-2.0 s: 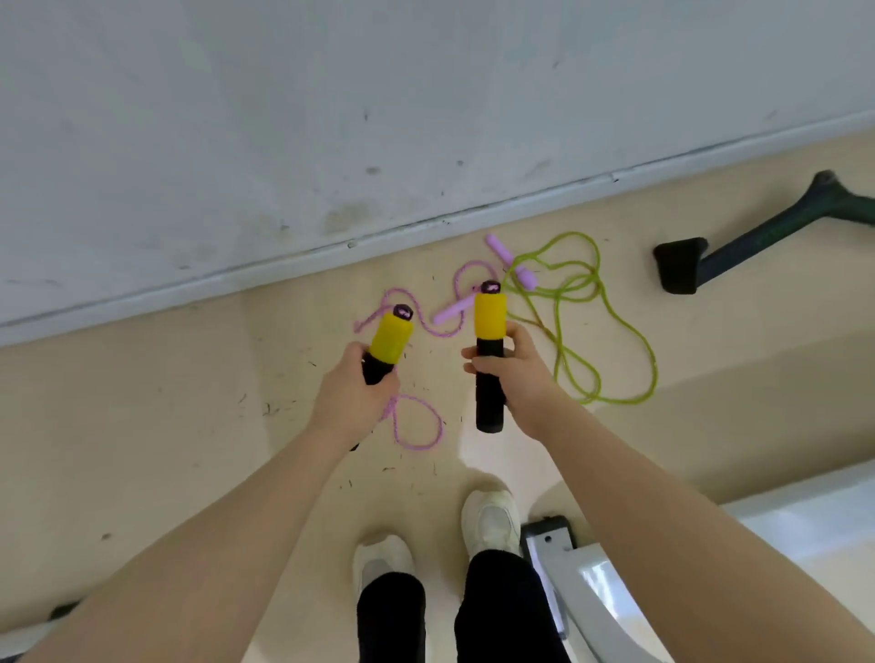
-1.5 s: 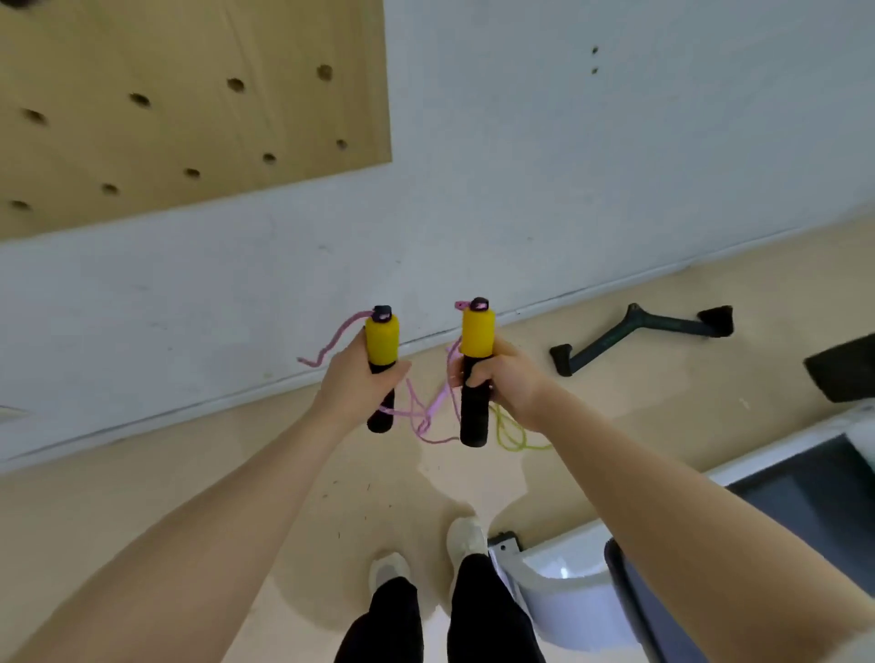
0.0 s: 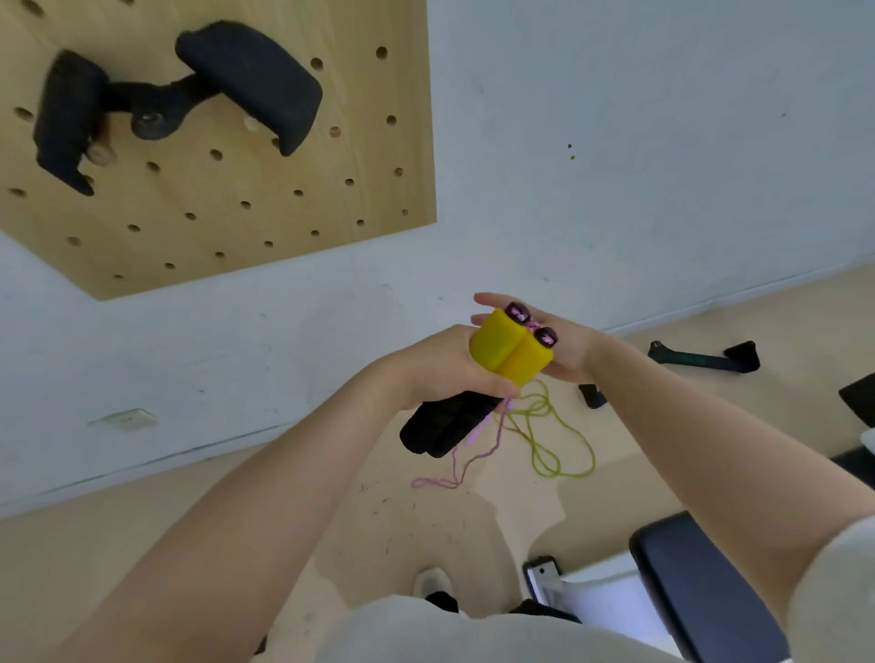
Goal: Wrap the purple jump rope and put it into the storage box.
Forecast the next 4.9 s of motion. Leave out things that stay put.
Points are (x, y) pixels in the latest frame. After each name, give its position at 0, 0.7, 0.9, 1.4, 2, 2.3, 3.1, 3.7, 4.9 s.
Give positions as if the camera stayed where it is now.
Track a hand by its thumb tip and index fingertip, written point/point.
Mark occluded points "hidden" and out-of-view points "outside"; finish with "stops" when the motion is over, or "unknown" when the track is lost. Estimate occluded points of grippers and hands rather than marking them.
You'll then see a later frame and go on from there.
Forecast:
purple jump rope with yellow-black handles: (481, 380) (534, 395) (555, 406) (599, 481) (576, 463) (600, 434) (600, 445) (619, 499) (596, 463)
left hand: (513, 389)/(514, 379) (545, 358)/(537, 362) (569, 373)/(557, 374) (572, 511)/(592, 442) (532, 482)/(531, 427) (597, 495)/(592, 465) (576, 489)/(566, 482) (580, 527)/(599, 449) (561, 494)/(545, 432)
right hand: (496, 336)/(478, 309) (551, 466)/(539, 391) (576, 473)/(564, 410) (652, 528)/(614, 471) (620, 433)/(656, 456) (603, 489)/(645, 516) (619, 500)/(655, 537) (637, 404)/(672, 418) (642, 449)/(675, 476)

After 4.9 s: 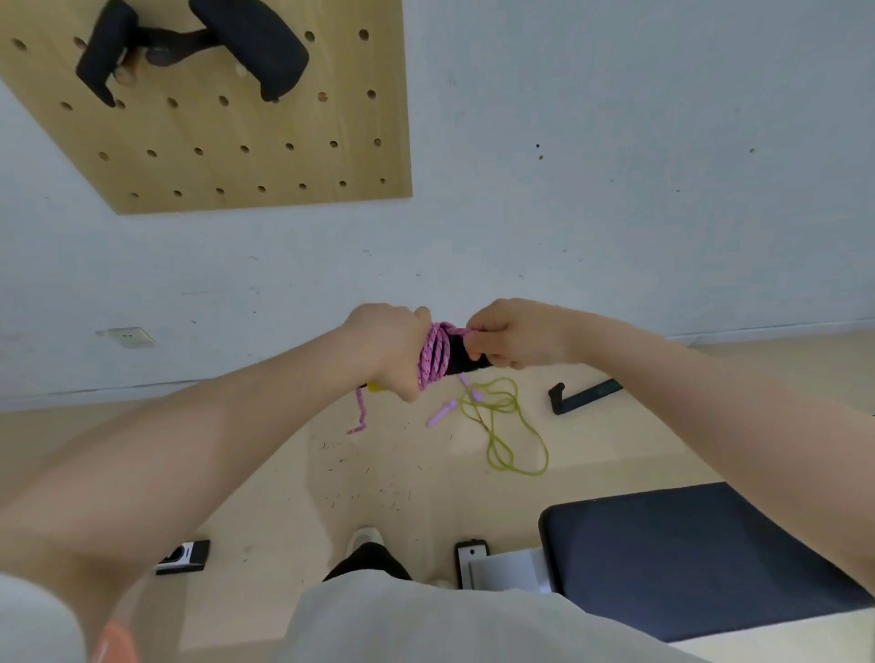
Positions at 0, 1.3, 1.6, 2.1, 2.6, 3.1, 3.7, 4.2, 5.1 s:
purple jump rope with yellow-black handles: (436, 355) (428, 304) (436, 287) (459, 307) (467, 362) (393, 351) (362, 338) (329, 329) (390, 373)
left hand: (411, 382)/(412, 335) (440, 345)/(429, 343) (446, 314)/(469, 312) (473, 296)/(490, 329) (458, 386)/(516, 329) (417, 338)/(429, 331) (382, 314)/(399, 302) (357, 314)/(376, 303) (423, 360)/(420, 331)
right hand: (465, 342)/(482, 362) (456, 350)/(457, 379) (449, 318)/(474, 349) (467, 315)/(507, 350) (470, 355)/(484, 389) (454, 315)/(448, 314) (414, 302)/(404, 305) (372, 295)/(363, 300) (426, 337)/(424, 327)

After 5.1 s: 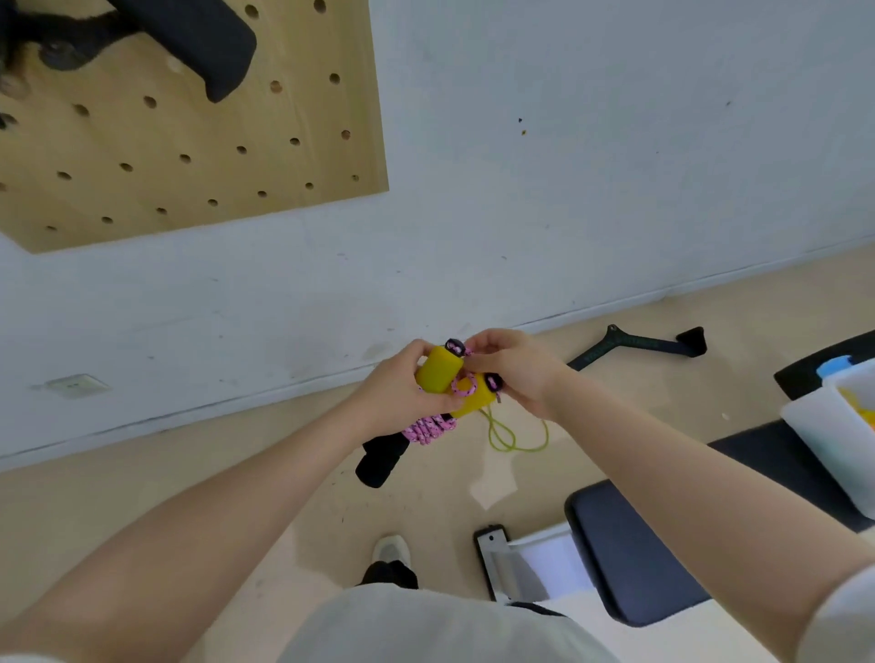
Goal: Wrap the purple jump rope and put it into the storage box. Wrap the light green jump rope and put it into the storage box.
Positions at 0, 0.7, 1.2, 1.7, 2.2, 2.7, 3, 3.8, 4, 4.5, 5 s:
purple jump rope with yellow-black handles: (429, 417) (674, 625) (614, 640) (640, 659) (838, 647) outside outside outside outside outside outside
left hand: (467, 398)/(452, 362) (624, 520)/(610, 518) (505, 533)/(529, 544) (567, 545)/(585, 555) (773, 516)/(752, 506) outside outside outside/(861, 403) outside (872, 448)/outside (684, 447)/(666, 440)
right hand: (460, 368)/(458, 359) (622, 509)/(662, 527) (581, 574)/(631, 613) (634, 599)/(625, 565) (724, 595)/(707, 558) outside outside (863, 433)/(846, 394) (874, 429)/(848, 404) outside/(855, 384) (742, 414)/(717, 414)

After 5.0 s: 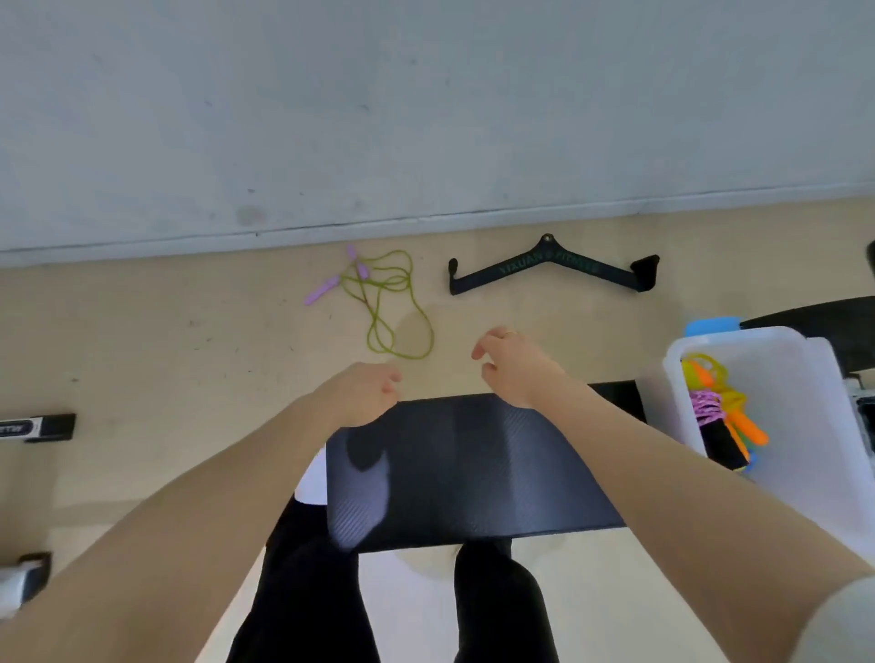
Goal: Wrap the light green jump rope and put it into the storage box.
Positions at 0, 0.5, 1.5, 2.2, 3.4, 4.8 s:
light green jump rope with lilac handles: (380, 293) (380, 293) (378, 281) (327, 272) (66, 137) outside
left hand: (396, 387)/(400, 374) (249, 300)/(258, 297) (334, 284)/(331, 276) (302, 265)/(298, 262) outside outside
right hand: (492, 362)/(475, 356) (321, 316)/(324, 313) (363, 274)/(370, 268) (328, 270)/(335, 278) (264, 155)/(266, 171) outside

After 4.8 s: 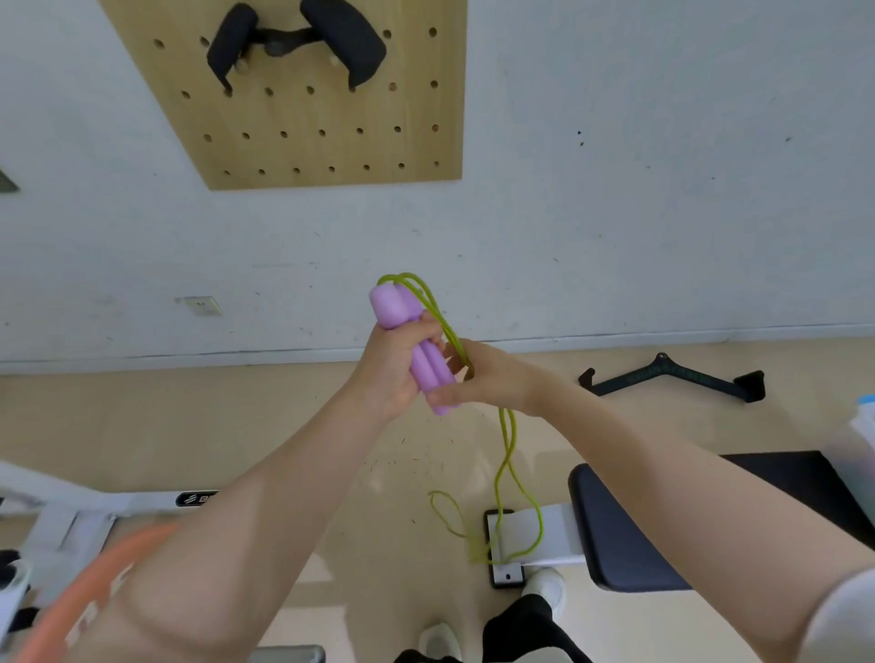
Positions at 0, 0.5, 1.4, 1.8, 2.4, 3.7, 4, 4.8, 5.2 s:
light green jump rope with lilac handles: (427, 349) (453, 357) (502, 403) (491, 436) (455, 412) (465, 462) (429, 397) (455, 399) (465, 448)
left hand: (441, 331)/(434, 324) (478, 363)/(475, 360) (470, 408)/(476, 378) (447, 422)/(466, 407) (421, 452)/(437, 446) (420, 458)/(416, 458) (391, 414)/(389, 395) (432, 430)/(448, 387) (421, 471)/(427, 450)
right hand: (422, 399)/(425, 366) (475, 409)/(485, 400) (539, 402)/(537, 397) (512, 479)/(531, 436) (460, 451)/(481, 472) (502, 394)/(523, 400) (440, 422)/(465, 450) (445, 443)/(477, 456) (493, 422)/(495, 429)

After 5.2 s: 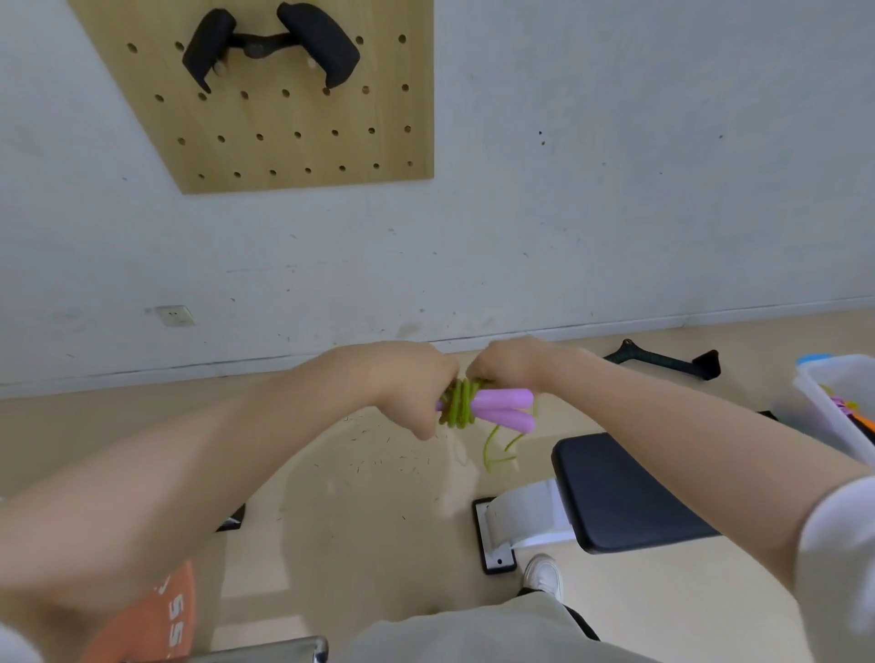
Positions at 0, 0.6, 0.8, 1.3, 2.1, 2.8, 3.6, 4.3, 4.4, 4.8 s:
light green jump rope with lilac handles: (462, 403) (414, 341) (426, 331) (466, 355) (525, 309) (597, 372) (548, 287) (515, 345) (507, 346) (496, 373)
left hand: (425, 422)/(429, 403) (391, 358)/(419, 354) (409, 364)/(408, 351) (441, 386)/(469, 354) (503, 338)/(486, 316) (579, 356)/(582, 339) (542, 327)/(552, 315) (472, 336)/(505, 282) (466, 341)/(493, 288) (467, 383)/(465, 365)
right hand: (484, 382)/(487, 390) (433, 360)/(428, 377) (434, 371)/(444, 400) (470, 382)/(465, 375) (559, 336)/(564, 359) (590, 339)/(619, 337) (558, 326)/(592, 355) (514, 278)/(483, 287) (509, 293)/(480, 292) (494, 408)/(470, 305)

